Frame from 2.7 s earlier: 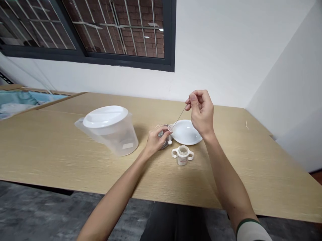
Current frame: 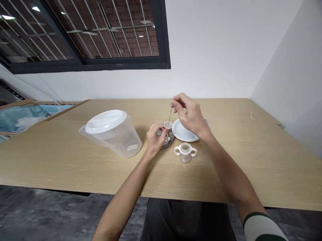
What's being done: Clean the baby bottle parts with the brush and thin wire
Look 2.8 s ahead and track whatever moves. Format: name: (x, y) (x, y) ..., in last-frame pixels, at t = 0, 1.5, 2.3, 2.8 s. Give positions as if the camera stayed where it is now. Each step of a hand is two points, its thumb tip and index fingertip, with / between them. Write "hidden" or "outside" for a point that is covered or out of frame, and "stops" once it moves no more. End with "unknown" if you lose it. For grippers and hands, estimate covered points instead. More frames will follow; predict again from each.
thin wire brush: (170, 114) (170, 114) (181, 107) (173, 113)
right hand: (172, 101)/(172, 107) (174, 100)/(174, 106) (198, 86)/(191, 87) (183, 94)/(181, 98)

